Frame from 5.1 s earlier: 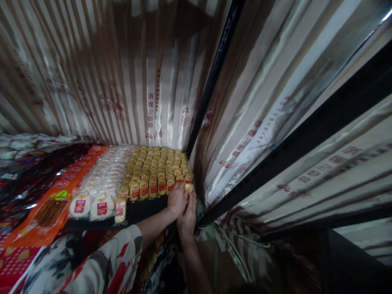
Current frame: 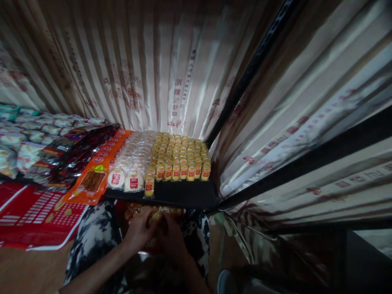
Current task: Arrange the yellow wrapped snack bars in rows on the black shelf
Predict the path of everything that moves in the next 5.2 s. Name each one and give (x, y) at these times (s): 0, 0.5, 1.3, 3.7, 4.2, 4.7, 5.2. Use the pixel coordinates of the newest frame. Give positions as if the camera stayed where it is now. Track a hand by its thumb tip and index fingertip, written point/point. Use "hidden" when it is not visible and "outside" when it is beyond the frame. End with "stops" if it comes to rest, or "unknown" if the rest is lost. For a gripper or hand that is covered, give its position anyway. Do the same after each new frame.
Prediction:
yellow wrapped snack bar: (157, 216) (197, 189) (200, 181) (200, 175) stops
yellow wrapped snack bar: hidden hidden hidden hidden hidden (156, 226) (166, 206)
left hand: (156, 217)/(159, 213) (190, 190)/(194, 181) (196, 185)/(202, 179) unknown
right hand: (158, 226)/(160, 212) (194, 196)/(201, 189) (201, 183)/(201, 178) (153, 221)/(152, 216) unknown

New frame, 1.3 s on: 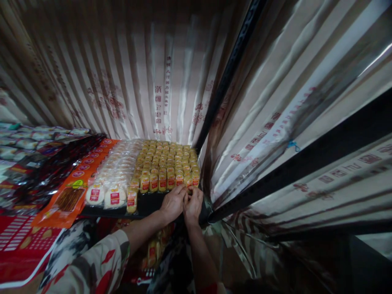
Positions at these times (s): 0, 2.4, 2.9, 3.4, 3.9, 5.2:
yellow wrapped snack bar: hidden hidden hidden (136, 252) (147, 227) (147, 189)
right hand: (188, 193)/(188, 188) (137, 240)/(137, 235) unknown

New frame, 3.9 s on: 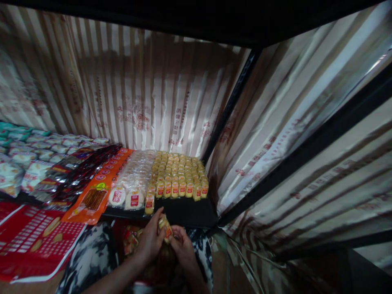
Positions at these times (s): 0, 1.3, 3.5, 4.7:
yellow wrapped snack bar: (165, 228) (161, 194) stops
left hand: (162, 227)/(163, 210) (166, 214)/(165, 202) (132, 245)/(135, 241) (156, 234)/(154, 224)
right hand: (169, 235)/(168, 230) (165, 203)/(165, 195) unknown

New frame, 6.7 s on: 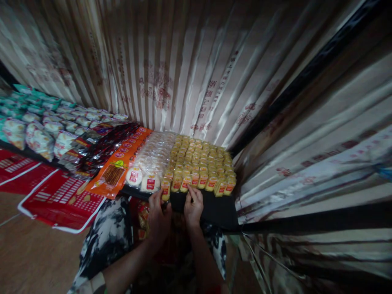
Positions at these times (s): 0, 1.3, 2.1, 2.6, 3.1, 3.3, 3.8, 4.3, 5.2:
yellow wrapped snack bar: (165, 191) (168, 184) (166, 187) stops
yellow wrapped snack bar: hidden hidden hidden hidden hidden hidden (168, 222) (178, 215) (197, 187)
left hand: (167, 204)/(165, 191) (168, 187)/(166, 178) (157, 210)/(162, 206) unknown
right hand: (191, 194)/(187, 186) (190, 194)/(187, 185) (180, 212)/(175, 209) (169, 226)/(165, 227) (171, 229)/(165, 224) (171, 226)/(169, 217) (172, 226)/(174, 220) (181, 227)/(185, 213) (198, 198)/(201, 188)

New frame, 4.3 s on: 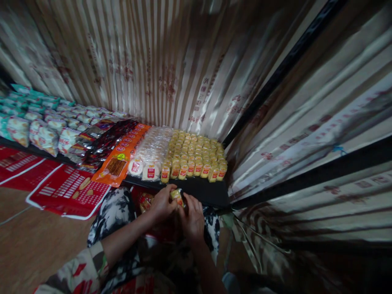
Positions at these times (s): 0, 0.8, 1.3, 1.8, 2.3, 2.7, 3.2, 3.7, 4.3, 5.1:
yellow wrapped snack bar: (177, 198) (193, 174) stops
yellow wrapped snack bar: hidden hidden hidden hidden hidden hidden (157, 212) (177, 200) (187, 193) (203, 180)
left hand: (174, 200)/(176, 188) (190, 186)/(195, 180) (189, 185)/(192, 179) (173, 208)/(180, 209) unknown
right hand: (180, 205)/(183, 195) (194, 183)/(196, 175) (194, 179)/(192, 175) (193, 183)/(192, 180) (156, 219)/(152, 220) unknown

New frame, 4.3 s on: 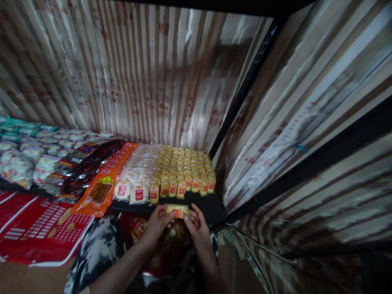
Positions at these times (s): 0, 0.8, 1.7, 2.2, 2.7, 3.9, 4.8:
yellow wrapped snack bar: (178, 212) (194, 195) (188, 189) stops
yellow wrapped snack bar: hidden hidden hidden hidden hidden (171, 225) (191, 208)
left hand: (176, 212)/(171, 211) (187, 211)/(190, 205) (180, 203)/(183, 194) (165, 236)/(170, 235) (159, 243)/(162, 241) (168, 240)/(171, 220) (189, 211)/(192, 193)
right hand: (186, 216)/(190, 205) (197, 197)/(199, 192) (191, 195)/(190, 189) (185, 209)/(183, 204) (166, 241)/(161, 233) (178, 220)/(177, 217) (195, 213)/(196, 205)

